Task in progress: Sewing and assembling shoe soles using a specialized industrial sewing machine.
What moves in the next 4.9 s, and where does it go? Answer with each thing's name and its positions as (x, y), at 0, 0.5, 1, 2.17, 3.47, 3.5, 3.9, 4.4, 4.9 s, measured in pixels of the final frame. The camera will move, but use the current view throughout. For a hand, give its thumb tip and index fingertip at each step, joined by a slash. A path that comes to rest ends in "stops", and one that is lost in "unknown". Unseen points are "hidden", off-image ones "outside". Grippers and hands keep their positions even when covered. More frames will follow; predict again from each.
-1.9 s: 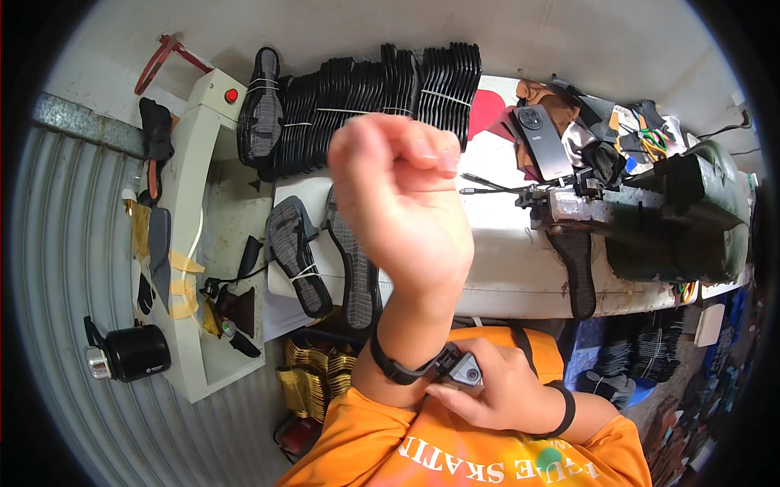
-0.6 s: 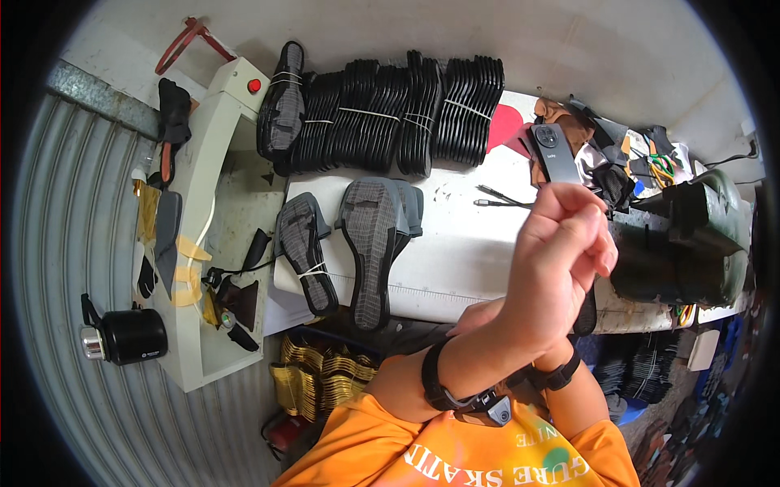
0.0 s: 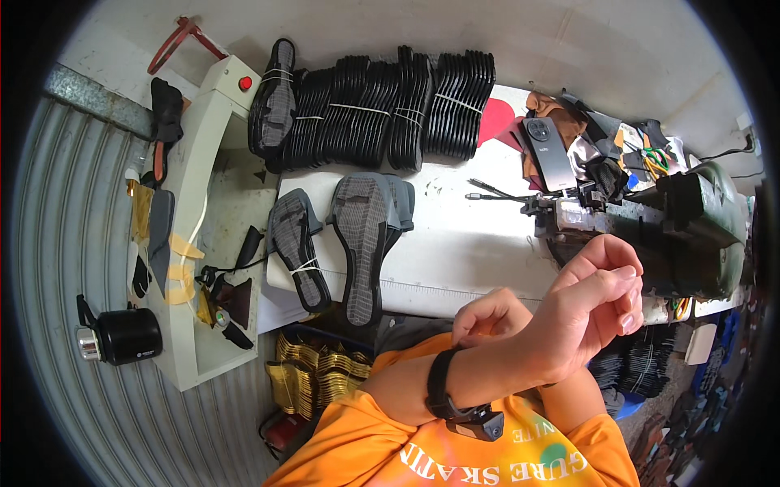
left hand: (630, 270)/(633, 263) (653, 336)/(659, 326) (574, 205)/(579, 190) (392, 136)/(397, 131) (549, 406)/(560, 374) (547, 407)/(559, 375) (544, 427)/(555, 397) (529, 383)/(533, 360) (534, 377)/(558, 359)
right hand: (458, 344)/(456, 344) (455, 364)/(451, 363) (453, 349)/(439, 333) (430, 375)/(425, 345) (616, 240)/(614, 228) (642, 230)/(623, 220) (676, 232)/(661, 240) (515, 269)/(527, 272) (449, 314)/(456, 308)

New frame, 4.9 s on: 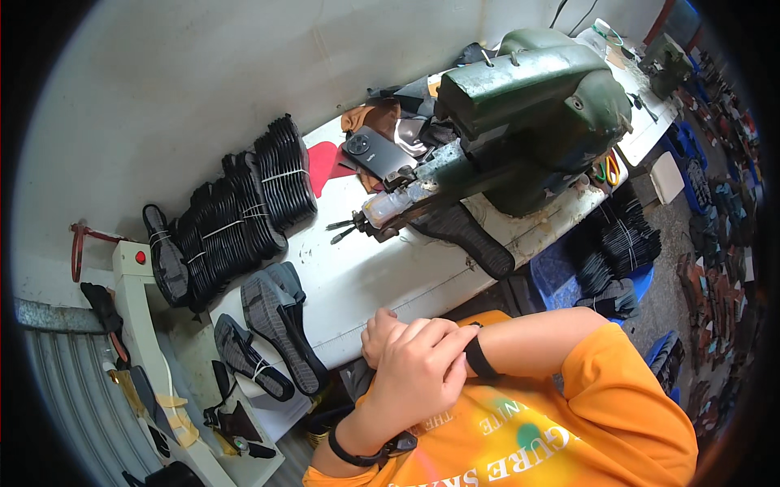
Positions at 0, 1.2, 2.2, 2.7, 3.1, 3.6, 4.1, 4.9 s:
left hand: (463, 356)/(473, 328) (448, 325)/(438, 320) (436, 361)/(423, 347) (438, 352)/(429, 338) (440, 356)/(432, 344) (450, 363)/(438, 346) (447, 354)/(450, 343) (266, 333)/(245, 329)
right hand: (383, 342)/(387, 333) (367, 305)/(368, 292) (333, 248)/(328, 264) (353, 230)/(346, 239) (325, 252)/(335, 255) (331, 239)/(328, 246) (316, 245)/(309, 251) (448, 290)/(447, 284)

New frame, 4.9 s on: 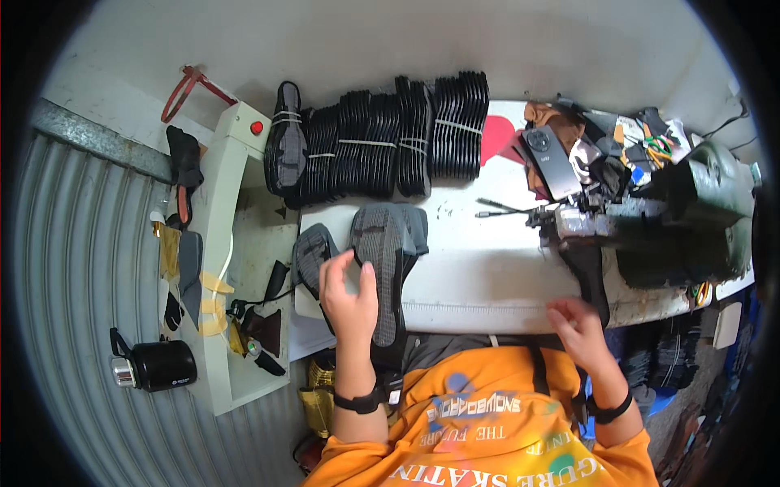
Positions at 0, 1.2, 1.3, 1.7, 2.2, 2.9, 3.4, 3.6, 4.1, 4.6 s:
black sole with grey textured underside: (381, 270) (519, 314) (519, 310) (519, 314) (503, 315) (549, 293) (498, 337) (497, 345) (480, 340) (498, 297)
left hand: (369, 268)/(349, 253) (528, 328)/(530, 294) (527, 316)/(527, 283) (518, 318)/(526, 290) (501, 310)/(508, 291) (549, 359)/(523, 280) (496, 353)/(539, 332) (507, 360)/(538, 348) (484, 363)/(523, 341) (495, 318)/(532, 294)
right hand: (553, 316)/(553, 310) (545, 316)/(537, 298) (545, 321)/(542, 310) (564, 321)/(567, 308) (538, 345)/(534, 321) (565, 323)/(552, 298) (564, 350)/(553, 331) (557, 332)/(552, 331) (547, 355)/(548, 340) (573, 315)/(571, 289)

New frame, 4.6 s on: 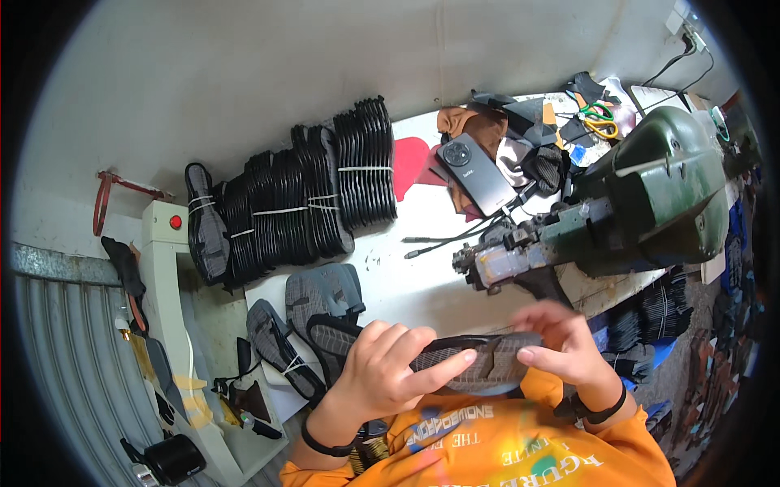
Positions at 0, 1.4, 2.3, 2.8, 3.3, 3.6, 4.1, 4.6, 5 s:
black sole with grey textured underside: (433, 358) (452, 232) (468, 288) (490, 298) (487, 306) (445, 352) (548, 293) (545, 304) (545, 304)
black sole with grey textured underside: (319, 310) (319, 310) (319, 310) (319, 310) (319, 310) (319, 310) (326, 323) (340, 322) (465, 302)
left hand: (437, 373)/(466, 351) (475, 250)/(474, 218) (466, 271)/(442, 288) (476, 266)/(476, 298) (462, 269)/(474, 294) (424, 363)/(432, 353) (351, 350)/(303, 341) (375, 350)/(363, 331) (478, 356)/(478, 320)
right hand: (521, 354)/(516, 324) (503, 290)/(503, 310) (486, 320)/(496, 334) (516, 304)/(520, 322) (519, 273)/(528, 308) (481, 418)/(469, 358) (569, 309)/(570, 282) (522, 320)/(519, 313) (501, 326)/(495, 299)

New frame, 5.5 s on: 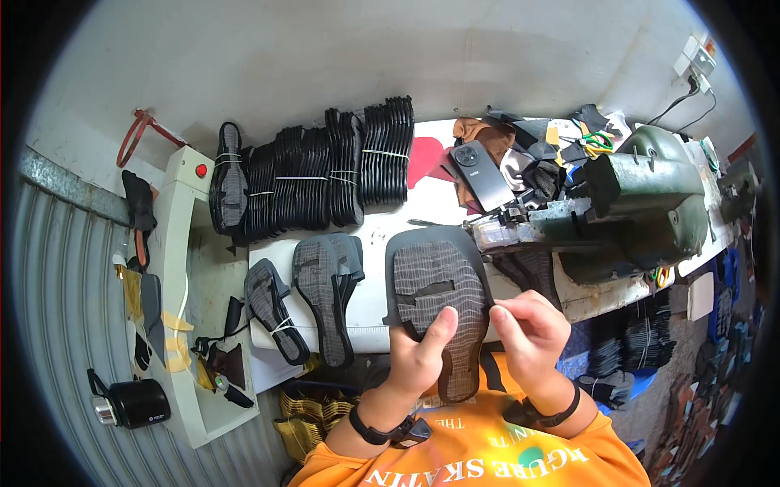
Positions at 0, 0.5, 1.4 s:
black sole with grey textured underside: (445, 308) (441, 318) (474, 325)
left hand: (448, 309)/(448, 286) (467, 326)/(457, 303) (415, 318)/(466, 299)
right hand: (490, 314)/(497, 302) (499, 332)/(494, 308) (498, 336)/(483, 324)

